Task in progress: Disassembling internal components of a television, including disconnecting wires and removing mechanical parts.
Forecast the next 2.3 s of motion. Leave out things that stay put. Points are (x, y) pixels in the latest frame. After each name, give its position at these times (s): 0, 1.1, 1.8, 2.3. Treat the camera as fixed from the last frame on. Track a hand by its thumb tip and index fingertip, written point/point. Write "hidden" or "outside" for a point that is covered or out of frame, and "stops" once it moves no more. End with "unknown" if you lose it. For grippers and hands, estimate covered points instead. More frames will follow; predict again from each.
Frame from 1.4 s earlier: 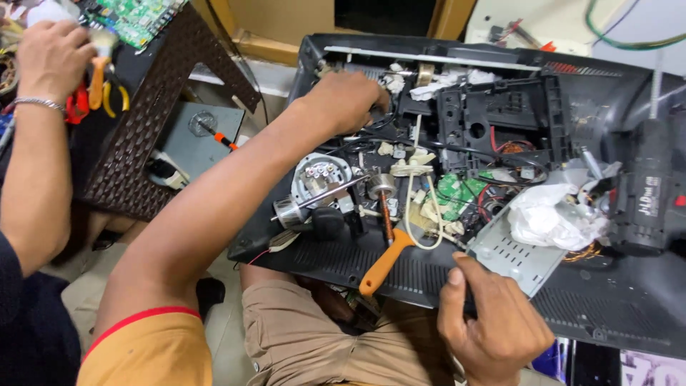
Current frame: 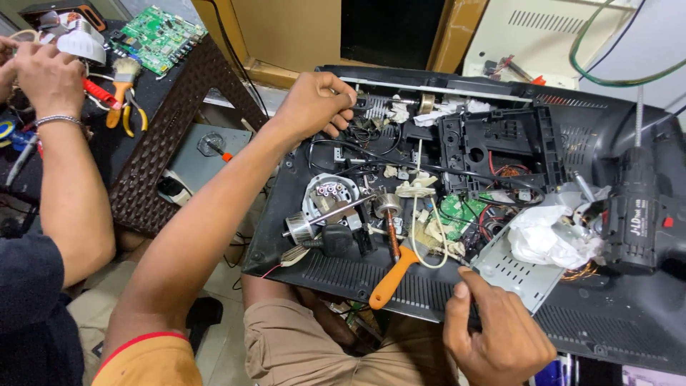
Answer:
small black plug-like component: hidden (402, 223) (416, 263) (412, 260)
left hand: (352, 97)/(354, 102) (396, 207)/(401, 230) (406, 256)/(415, 261) (399, 247)/(423, 262)
right hand: (467, 280)/(461, 274) (429, 285)/(451, 252) (432, 283)/(434, 275) (416, 285)/(425, 277)

